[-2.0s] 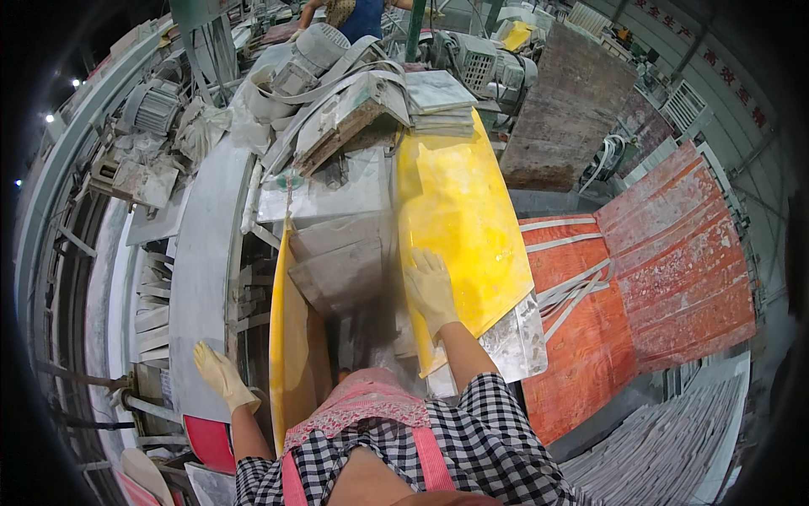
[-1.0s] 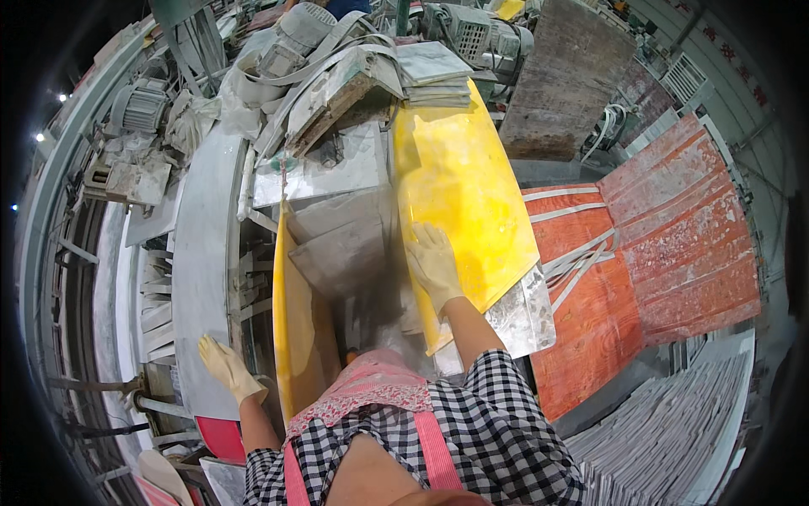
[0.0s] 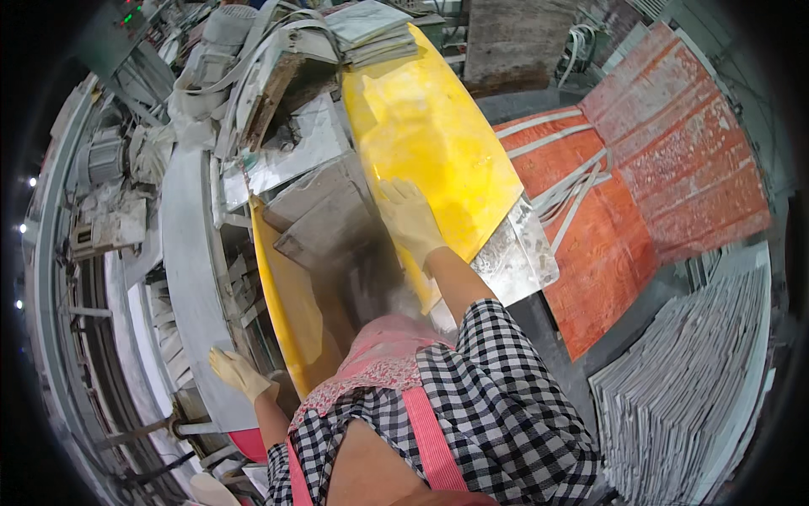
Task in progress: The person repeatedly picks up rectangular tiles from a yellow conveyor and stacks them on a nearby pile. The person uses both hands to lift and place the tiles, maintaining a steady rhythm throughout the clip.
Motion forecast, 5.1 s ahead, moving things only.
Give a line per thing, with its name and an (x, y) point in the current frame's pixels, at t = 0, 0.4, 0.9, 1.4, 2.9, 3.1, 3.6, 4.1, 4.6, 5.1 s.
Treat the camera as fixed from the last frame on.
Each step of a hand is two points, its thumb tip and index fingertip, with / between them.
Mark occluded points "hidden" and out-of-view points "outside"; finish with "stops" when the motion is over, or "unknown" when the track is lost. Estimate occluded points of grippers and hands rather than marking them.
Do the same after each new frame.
grey square marble tile: (230, 402) (230, 402) (230, 402) (230, 402) (237, 416) (221, 418) (166, 454) (309, 278) (473, 172) (467, 181)
grey square marble tile: (206, 342) (206, 342) (206, 342) (206, 342) (206, 342) (206, 342) (206, 342) (206, 342) (224, 342) (204, 348)
left hand: (225, 352)/(214, 347) (226, 353)/(215, 347) (226, 353)/(214, 347) (225, 353)/(214, 347) (230, 398)/(219, 403) (223, 409)/(216, 415) (183, 417)/(193, 417) (274, 288)/(273, 282) (203, 354)/(206, 361) (187, 360)/(187, 352)
right hand: (385, 209)/(381, 199) (386, 212)/(382, 200) (386, 210)/(383, 200) (383, 211)/(381, 200) (393, 202)/(389, 192) (394, 202)/(388, 193) (340, 218)/(330, 206) (375, 243)/(374, 231) (485, 178)/(484, 169) (487, 181)/(494, 175)

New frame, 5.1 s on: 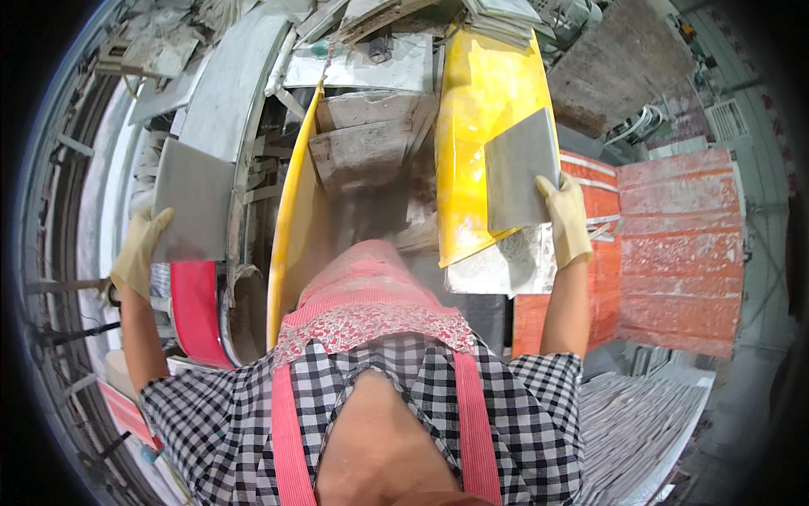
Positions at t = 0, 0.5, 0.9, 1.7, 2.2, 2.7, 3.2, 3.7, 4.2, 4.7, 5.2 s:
grey square marble tile: (521, 171) (513, 157) (479, 185) (447, 178) (459, 178) (458, 181) (458, 187) (456, 197) (468, 198) hidden hidden
grey square marble tile: (193, 202) (271, 149) (422, 173) hidden hidden hidden hidden hidden hidden hidden hidden
grey square marble tile: (215, 124) (215, 124) (215, 124) (215, 124) (215, 124) (215, 124) (192, 160) (200, 138) (424, 159) (466, 185) (477, 190)
left hand: (170, 207)/(172, 201) (236, 164)/(246, 160) (407, 168)/(416, 177) (427, 183)/(424, 189) (428, 184)/(422, 189) (211, 175)/(217, 178) (207, 182)/(218, 188) (195, 163)/(210, 163) (395, 179)/(406, 177) (472, 219)/(477, 231) (477, 234)/(471, 263)
right hand: (538, 179)/(543, 179) (552, 179)/(547, 173) (516, 205)/(513, 194) (543, 176)/(537, 190) (489, 180)/(492, 184) (485, 183)/(488, 185) (484, 187)/(488, 189) (487, 197)/(486, 198) (490, 191)/(480, 195) (509, 202)/(495, 198) (497, 200)/(494, 198)

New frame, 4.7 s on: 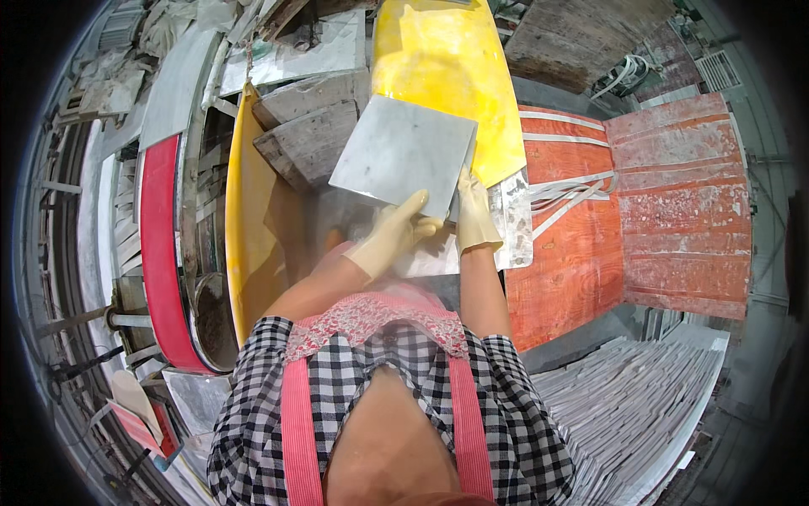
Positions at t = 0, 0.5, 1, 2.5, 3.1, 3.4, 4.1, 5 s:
grey square marble tile: (402, 154) (409, 159) (412, 157) outside outside outside outside outside
left hand: (419, 191)/(430, 202) (427, 206)/(426, 239) (366, 157)/(365, 165) outside outside outside outside outside
right hand: (463, 165)/(449, 163) (446, 165)/(447, 163) (445, 165)/(445, 164) outside outside outside outside outside

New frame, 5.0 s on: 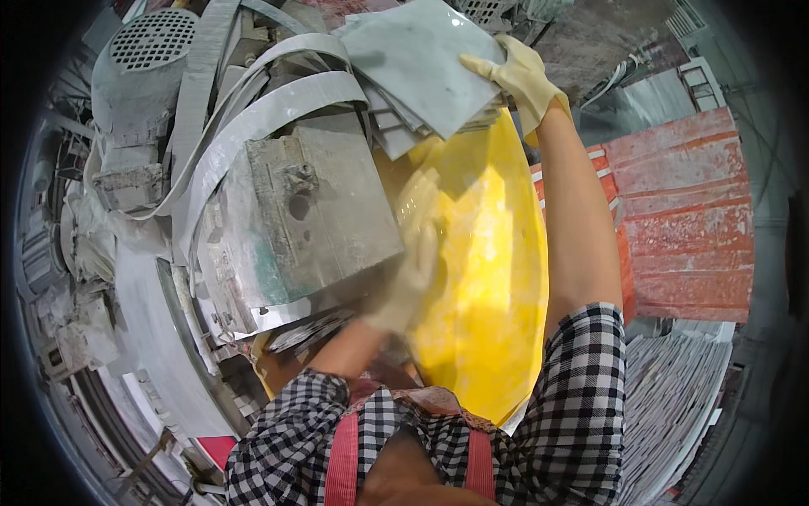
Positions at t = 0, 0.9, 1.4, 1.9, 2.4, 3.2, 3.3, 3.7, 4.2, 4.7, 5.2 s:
grey square marble tile: (423, 63) (413, 73) (426, 76) (424, 68) (435, 91) (423, 69) (423, 58) (425, 52) (448, 46) stops
stack of grey marble tiles: (423, 108) (423, 108) (424, 115) (427, 108) (438, 123) (435, 105) (439, 99) (434, 99) (447, 96) stops
left hand: (439, 220)/(443, 183) (388, 154)/(367, 138) (391, 122)/(396, 117) (396, 110)/(400, 106) (406, 126)/(396, 114) (453, 129)/(381, 79) (440, 107)/(377, 65) (407, 89)/(377, 60) (417, 98)/(379, 64) (479, 420)/(499, 385) (391, 448)/(399, 437)
right hand: (460, 64)/(490, 45) (463, 56)/(497, 44) (497, 85)/(499, 83) (479, 101)/(475, 98) (504, 125)/(501, 122) (493, 61)/(503, 44) (491, 64)/(504, 48) (494, 62)/(500, 45) (553, 100)/(553, 81) (476, 407)/(459, 400) (509, 432)/(497, 436)

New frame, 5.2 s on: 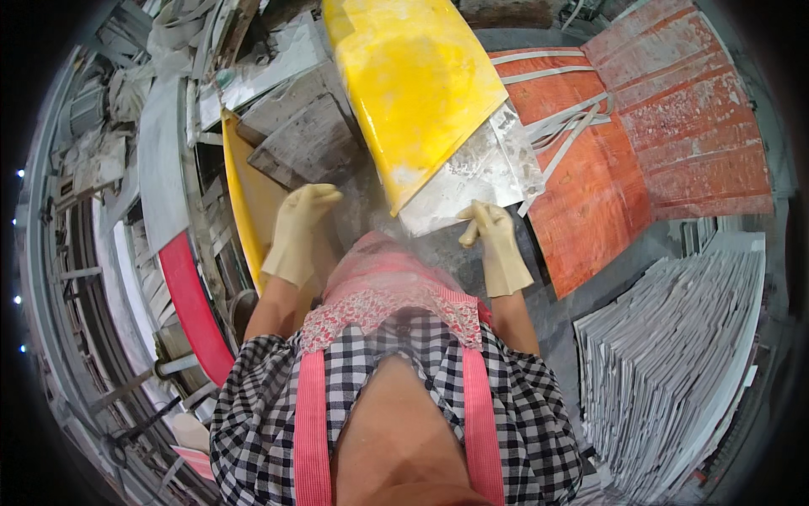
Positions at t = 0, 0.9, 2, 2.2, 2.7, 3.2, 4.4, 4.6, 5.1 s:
left hand: (314, 185)/(330, 187) (216, 258)/(196, 256) (216, 255)/(197, 255) (216, 255)/(197, 255) (222, 253)/(201, 253) (223, 250)/(201, 251) (227, 248)/(199, 237) stops
right hand: (471, 200)/(460, 214) (440, 154)/(444, 131) unknown

